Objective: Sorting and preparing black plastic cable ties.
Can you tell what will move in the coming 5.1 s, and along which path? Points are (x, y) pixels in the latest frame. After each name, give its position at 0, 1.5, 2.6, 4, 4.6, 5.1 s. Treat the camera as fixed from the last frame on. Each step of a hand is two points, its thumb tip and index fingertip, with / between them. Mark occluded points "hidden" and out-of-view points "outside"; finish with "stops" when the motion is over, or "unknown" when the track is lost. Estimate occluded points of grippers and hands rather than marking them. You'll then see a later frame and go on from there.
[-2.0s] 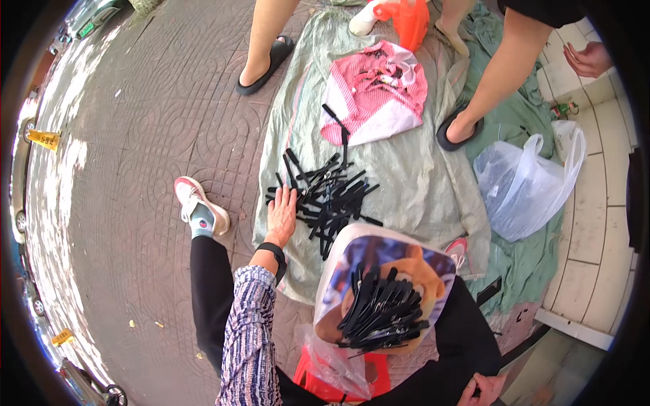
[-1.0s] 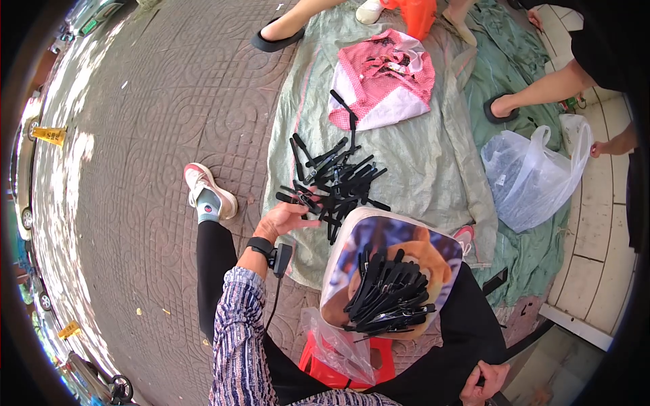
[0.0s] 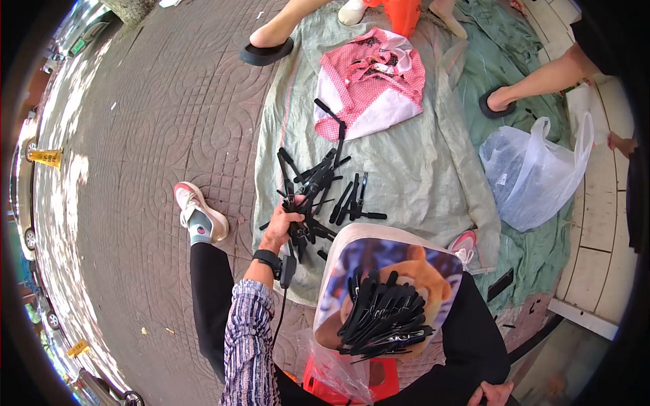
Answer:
bunch of black buckled straps: (307, 203) (318, 199) (319, 199) (321, 201) (332, 196) (330, 197)
left hand: (302, 217)/(305, 200) (309, 222)/(315, 215) (311, 203)/(311, 195) (309, 210)/(310, 218) (327, 236)/(336, 214) (321, 217)/(320, 203)

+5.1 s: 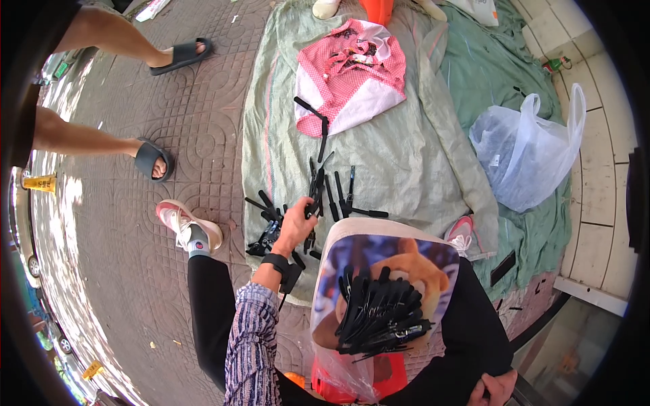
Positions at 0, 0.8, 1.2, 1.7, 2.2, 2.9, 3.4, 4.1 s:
bunch of black buckled straps: (316, 195) outside outside outside outside outside outside outside
left hand: (311, 216)/(309, 202) outside outside outside outside outside/(334, 399) outside/(350, 403) outside
right hand: (485, 380)/(487, 374) outside outside outside outside (355, 403)/(355, 388) outside outside

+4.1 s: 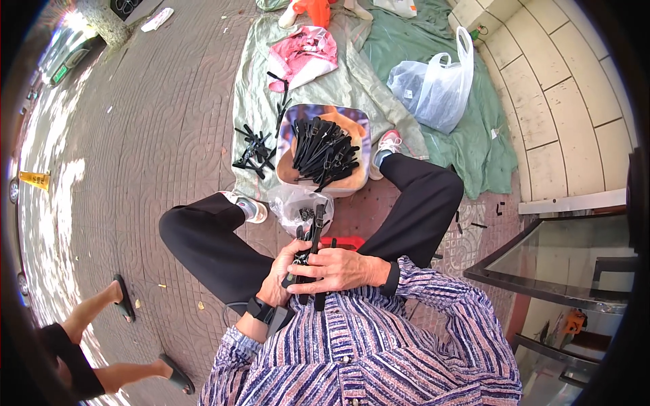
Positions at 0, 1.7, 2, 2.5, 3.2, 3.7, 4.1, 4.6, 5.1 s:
bunch of black buckled straps: (307, 259) (287, 244) (287, 243) (286, 245) (299, 248) (301, 249) (301, 253) (295, 256) (292, 266)
black buckled strap: (319, 254) (345, 163) (340, 163) (341, 165) (341, 165) (341, 165) hidden hidden hidden
left hand: (308, 242)/(315, 244) (287, 238)/(294, 233) (288, 238)/(291, 229) (288, 238)/(288, 228) (303, 239)/(301, 224) (306, 246)/(303, 228) (309, 246)/(306, 226) (301, 247)/(304, 229) (300, 243)/(306, 242)
right hand: (317, 280)/(294, 286) (354, 161)/(359, 158) (326, 165)/(338, 168) (347, 161)/(353, 174) (333, 219)/(321, 210) (317, 225)/(316, 225) (314, 223)/(316, 222) (330, 218)/(328, 211) (308, 270)/(296, 265)

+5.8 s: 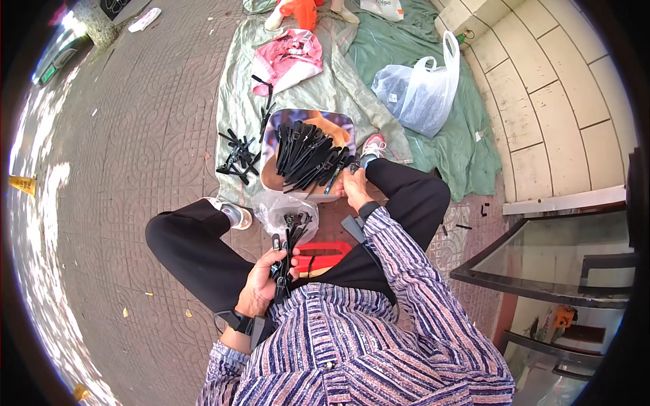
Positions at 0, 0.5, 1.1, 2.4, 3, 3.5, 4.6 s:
black buckled strap: hidden hidden hidden (300, 249) (354, 177) (345, 171) hidden
left hand: (282, 252)/(290, 246) (289, 251)/(291, 243) (289, 252)/(295, 248) (290, 249)/(295, 241) (285, 249)/(292, 239) (281, 247)/(288, 236) (272, 238)/(289, 240)
right hand: (342, 167)/(347, 172) (349, 179)/(350, 170) (306, 274)/(299, 265) (303, 272)/(295, 266) (351, 176)/(353, 175) (351, 174)/(353, 172) (308, 243)/(296, 235)

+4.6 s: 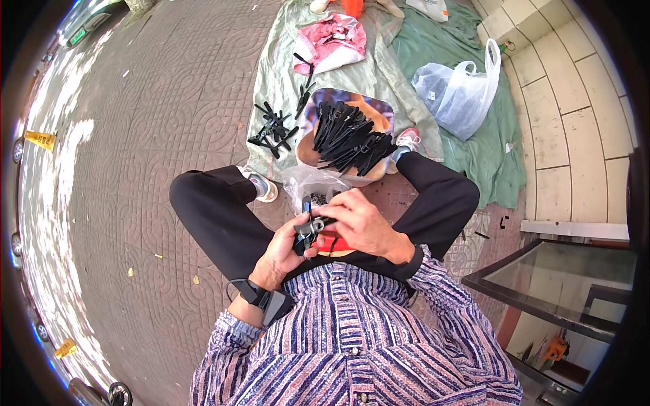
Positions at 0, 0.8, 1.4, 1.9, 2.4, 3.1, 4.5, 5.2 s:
bunch of black buckled straps: (308, 230) (311, 224) (313, 220) (311, 224) (320, 220) (286, 203) hidden hidden
black buckled strap: (321, 223) (394, 162) (369, 153) hidden hidden hidden hidden hidden
black buckled strap: hidden hidden hidden hidden (330, 225) (360, 161) hidden hidden
right hand: (340, 221)/(330, 210) (390, 163)/(385, 166) (369, 158)/(374, 150) (337, 215)/(339, 218) (347, 232)/(339, 231) (372, 144)/(367, 147) (456, 169)/(459, 172) (457, 178)/(456, 177)

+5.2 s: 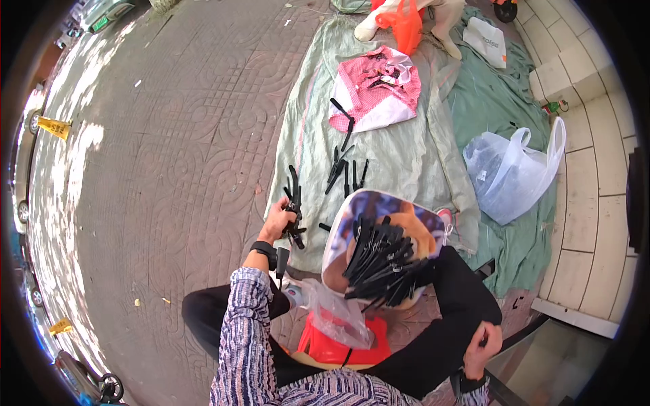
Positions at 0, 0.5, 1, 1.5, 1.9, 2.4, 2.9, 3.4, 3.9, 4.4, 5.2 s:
bunch of black buckled straps: (294, 211) (281, 313) (297, 376) (305, 376) (312, 371) (317, 378) (322, 381) (321, 381) (319, 382) (312, 376) (320, 379)
black buckled strap: hidden hidden (402, 375) (399, 275) (397, 274) hidden hidden hidden hidden hidden hidden
black buckled strap: hidden hidden hidden (309, 383) (316, 380) (322, 388) (318, 397) (322, 397) (325, 400) (401, 276) hidden
left hand: (293, 219)/(294, 209) (266, 345)/(298, 317) (293, 397)/(303, 386) (297, 397)/(308, 385) (302, 392)/(321, 379) (310, 400)/(323, 388) (317, 397)/(340, 378) (309, 389)/(336, 372) (316, 391)/(335, 379) (318, 395)/(325, 388) (320, 398)/(339, 389)
right hand: (483, 330)/(483, 330) (417, 371)/(419, 367) (383, 381)/(385, 372) (403, 262)/(405, 258) (410, 267)/(414, 253) (351, 366)/(338, 363) (345, 382)/(334, 380) (344, 401)/(335, 399) (349, 405)/(348, 402) (402, 270)/(407, 269) (349, 382)/(335, 381)

